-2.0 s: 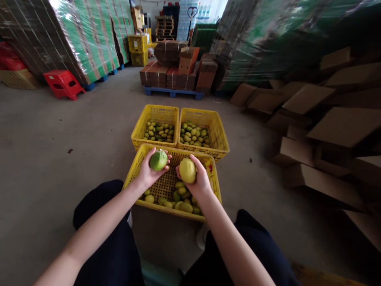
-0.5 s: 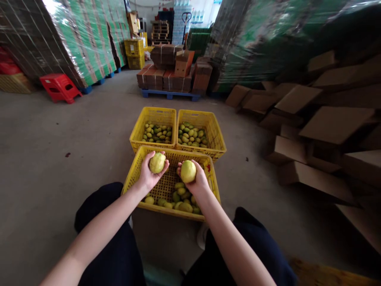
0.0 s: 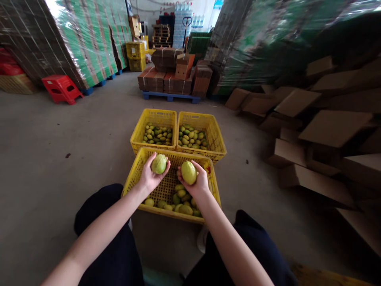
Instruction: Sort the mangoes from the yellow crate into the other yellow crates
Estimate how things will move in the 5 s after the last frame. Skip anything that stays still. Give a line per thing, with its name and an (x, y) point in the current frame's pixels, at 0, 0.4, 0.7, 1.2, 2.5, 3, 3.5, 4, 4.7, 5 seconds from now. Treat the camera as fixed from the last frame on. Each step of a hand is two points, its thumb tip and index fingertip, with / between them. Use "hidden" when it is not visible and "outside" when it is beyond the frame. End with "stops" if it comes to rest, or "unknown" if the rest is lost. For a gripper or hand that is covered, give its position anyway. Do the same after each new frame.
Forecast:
green mango with pale patches: (159, 164) (159, 163) (157, 164) (161, 160) (158, 162) (157, 160) (157, 161) (155, 163) (159, 174) (171, 172)
pale yellow mango: (189, 172) (186, 175) (184, 171) (184, 171) (184, 169) (188, 168) (194, 166) (189, 165) (165, 161) (155, 161)
left hand: (156, 154)/(162, 154) (157, 156)/(163, 154) (156, 154)/(159, 155) (157, 152)/(159, 152) (154, 155)/(157, 157) (153, 151)/(160, 154) (151, 152)/(159, 152) (154, 154)/(158, 153) (157, 156)/(166, 157) (147, 148)/(158, 154)
right hand: (189, 161)/(186, 163) (185, 161)/(184, 164) (183, 161)/(182, 163) (184, 157)/(182, 163) (186, 160)/(185, 162) (190, 158)/(189, 160) (199, 155)/(190, 157) (194, 154)/(189, 160) (152, 183)/(159, 164) (165, 177)/(173, 159)

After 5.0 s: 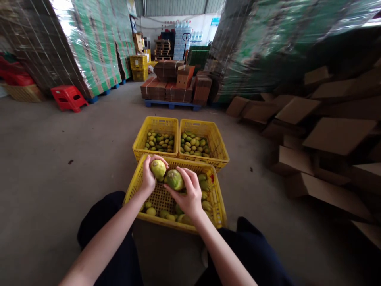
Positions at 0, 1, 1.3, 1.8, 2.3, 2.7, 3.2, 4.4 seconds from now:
green mango with pale patches: (174, 180) (184, 171) (184, 176) (182, 177) (189, 168) (191, 168) (190, 169) (187, 177)
pale yellow mango: (158, 168) (164, 167) (166, 170) (167, 173) (173, 166) (173, 167) (173, 166) (162, 172)
left hand: (149, 155)/(161, 161) (158, 157)/(165, 159) (161, 160)/(170, 167) (163, 165)/(174, 173) (178, 176)/(171, 160) (177, 176)/(172, 160) (171, 163)/(171, 157) (160, 158)/(168, 164)
right hand: (167, 185)/(176, 167) (181, 170)/(187, 161) (187, 166)/(180, 173) (184, 166)/(177, 174) (183, 173)/(191, 162) (185, 173)/(194, 161) (191, 170)/(192, 160) (190, 166)/(185, 170)

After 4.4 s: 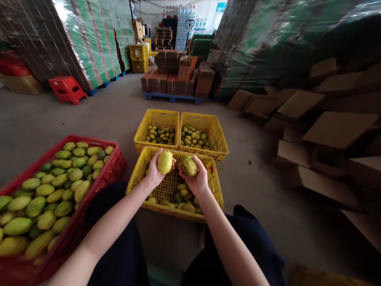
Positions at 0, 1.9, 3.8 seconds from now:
green mango with pale patches: (189, 166) (166, 174) hidden
pale yellow mango: (165, 162) (152, 157) hidden
left hand: (163, 148)/(170, 154) (146, 151)/(149, 148) (166, 176)/(167, 176)
right hand: (192, 156)/(187, 160) (169, 163)/(165, 163) (198, 233)/(196, 220)

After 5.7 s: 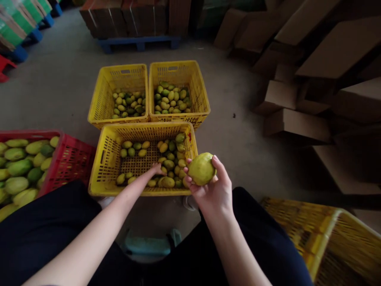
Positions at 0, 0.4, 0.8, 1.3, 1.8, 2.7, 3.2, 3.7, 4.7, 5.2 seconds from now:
large yellow-green mango: (202, 168) (202, 168) (176, 169) (156, 167) (159, 151) (161, 153) (164, 167) (163, 174) (158, 166) (161, 167)
right hand: (211, 155)/(200, 157) (211, 154)/(201, 156) (186, 156)/(175, 157) (164, 166)/(159, 148) (167, 154)/(166, 144) (148, 170)/(175, 142) (157, 171)/(175, 168) (160, 175)/(171, 181) (162, 147)/(156, 151) (164, 148)/(160, 154)

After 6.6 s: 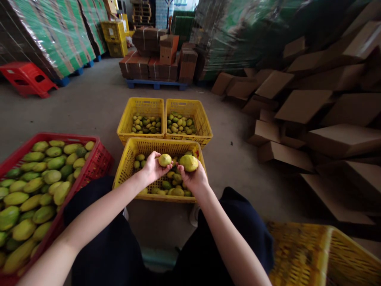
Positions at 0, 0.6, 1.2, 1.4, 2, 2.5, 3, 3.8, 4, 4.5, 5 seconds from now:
large yellow-green mango: (189, 163) (189, 159) (188, 154) (183, 157) (178, 167) (179, 164) (184, 176) (181, 163) (180, 163) (178, 175) (176, 172)
small yellow mango: (165, 160) (172, 152) (171, 153) (168, 152) (163, 160) (159, 154) (158, 168) (156, 152) (156, 154) (158, 168) (157, 166)
left hand: (161, 156)/(169, 156) (177, 163)/(172, 146) (172, 161)/(172, 144) (166, 152)/(166, 145) (167, 151)/(165, 153) (157, 143)/(166, 148) (165, 151)/(169, 172) (152, 149)/(164, 150) (153, 150)/(165, 151) (164, 153)/(170, 162) (158, 150)/(168, 159)

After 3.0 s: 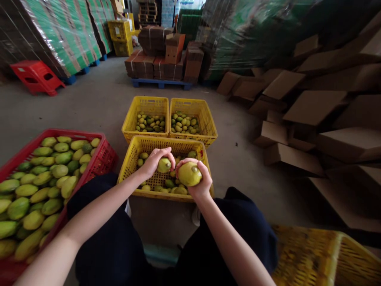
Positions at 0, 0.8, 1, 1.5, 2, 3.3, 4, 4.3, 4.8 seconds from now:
large yellow-green mango: (189, 174) (186, 161) (185, 161) (183, 173) (182, 170) (192, 169) (172, 187) (187, 120) hidden
small yellow mango: (164, 165) (161, 150) (162, 152) (164, 165) (163, 164) (150, 114) hidden hidden hidden
left hand: (171, 148)/(175, 169) (157, 147)/(169, 148) (158, 147)/(170, 149) (170, 150)/(176, 160) (164, 148)/(173, 157) (126, 128)/(129, 127) (142, 172)/(142, 167) (133, 175)/(141, 171) (141, 188)/(143, 188)
right hand: (198, 161)/(183, 164) (192, 154)/(184, 156) (193, 155)/(185, 156) (190, 158)/(178, 162) (189, 154)/(177, 159) (196, 161)/(190, 162) (172, 171)/(172, 174) (187, 148)/(184, 149) (200, 159)/(199, 156)

